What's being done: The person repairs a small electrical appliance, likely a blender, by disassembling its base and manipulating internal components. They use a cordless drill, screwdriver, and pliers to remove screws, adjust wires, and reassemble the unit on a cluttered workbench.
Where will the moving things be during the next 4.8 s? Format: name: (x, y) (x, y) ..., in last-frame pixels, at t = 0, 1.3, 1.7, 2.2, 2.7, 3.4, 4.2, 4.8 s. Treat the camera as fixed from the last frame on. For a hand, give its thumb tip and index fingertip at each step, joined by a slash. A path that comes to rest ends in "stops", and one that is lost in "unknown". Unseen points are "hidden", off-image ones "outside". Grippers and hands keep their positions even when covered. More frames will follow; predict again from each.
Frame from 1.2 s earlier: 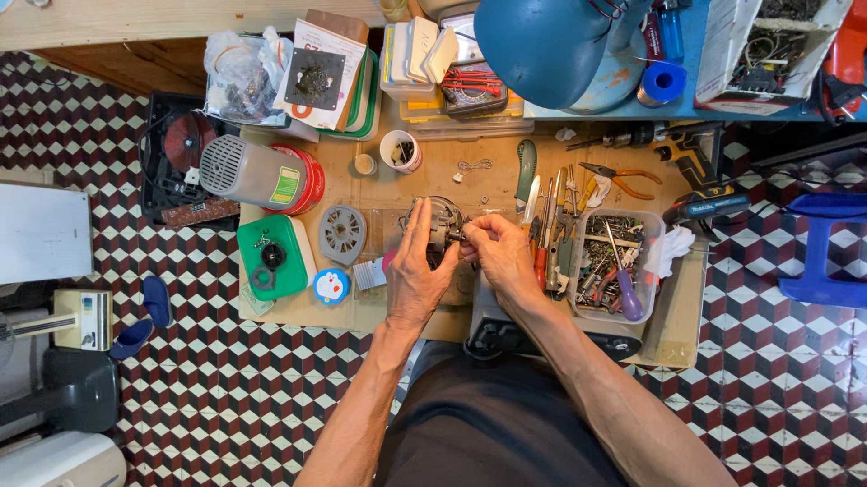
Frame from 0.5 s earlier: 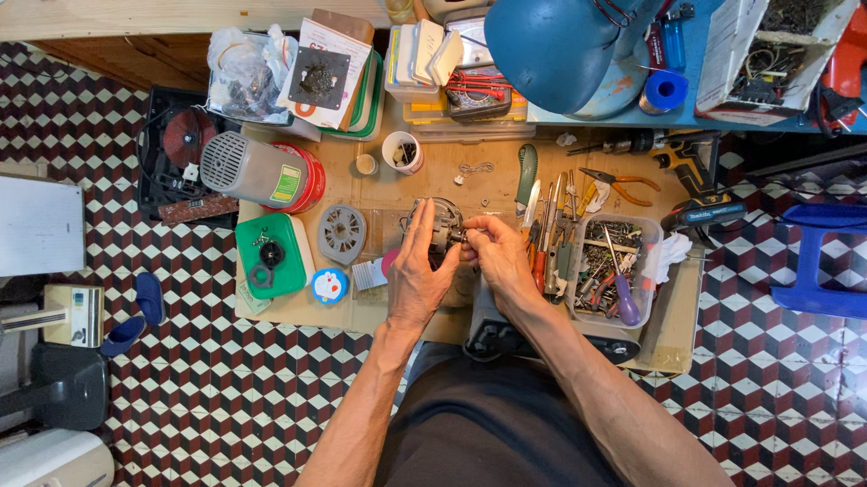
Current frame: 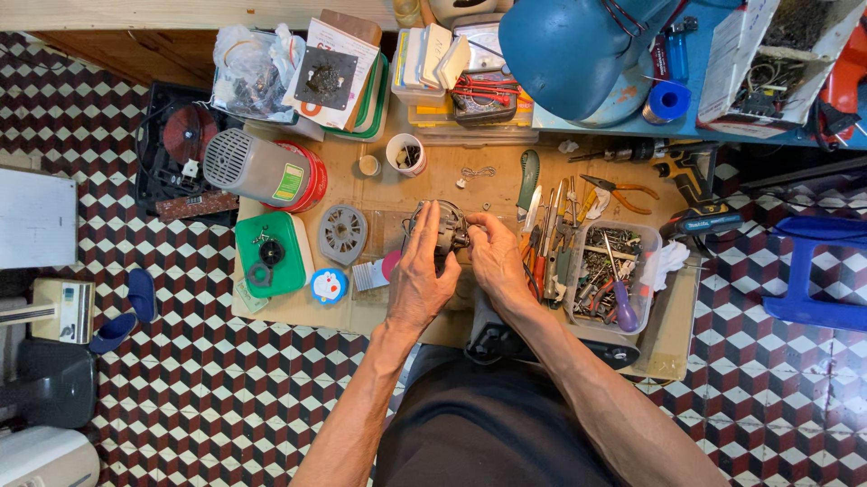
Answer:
purple-handled screwdriver: (619, 288) (621, 293) (619, 279) (589, 249) (637, 286) (594, 261) (543, 251) (539, 252)
metal electric motor assembly: (446, 230) (465, 241) (458, 235) (447, 226) (455, 231) (451, 230) stops
left hand: (452, 256)/(431, 201) (475, 264)/(479, 248) (472, 247)/(475, 233) (461, 235)/(458, 203) (469, 242)/(465, 208) (457, 237)/(454, 207) (460, 237)/(448, 200) (460, 236)/(448, 202)
right hand: (473, 228)/(464, 224) (621, 321)/(635, 309) (623, 307)/(631, 297) (619, 281)/(602, 255) (660, 318)/(650, 298) (613, 285)/(603, 255) (563, 273)/(553, 249) (558, 272)/(548, 248)

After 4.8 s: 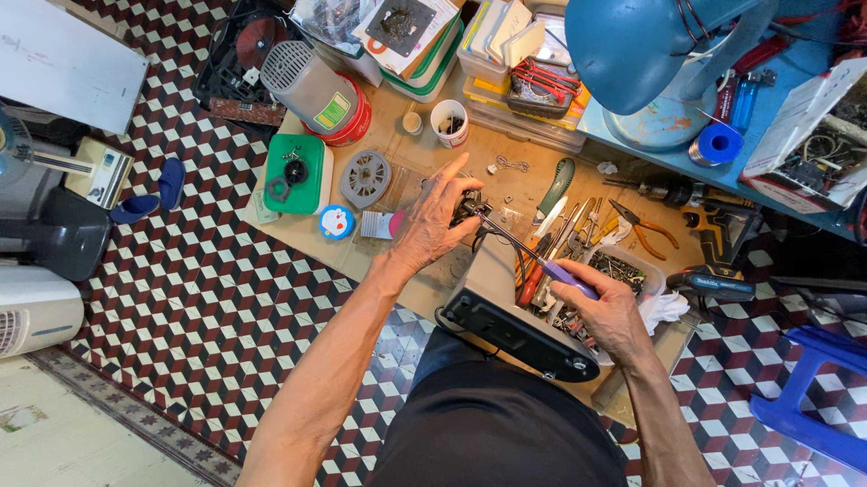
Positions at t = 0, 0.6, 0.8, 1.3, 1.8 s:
right hand: (556, 289)/(556, 265) (556, 287)/(556, 261) (557, 288)/(558, 262) (558, 294)/(558, 267) (562, 275)/(561, 248)

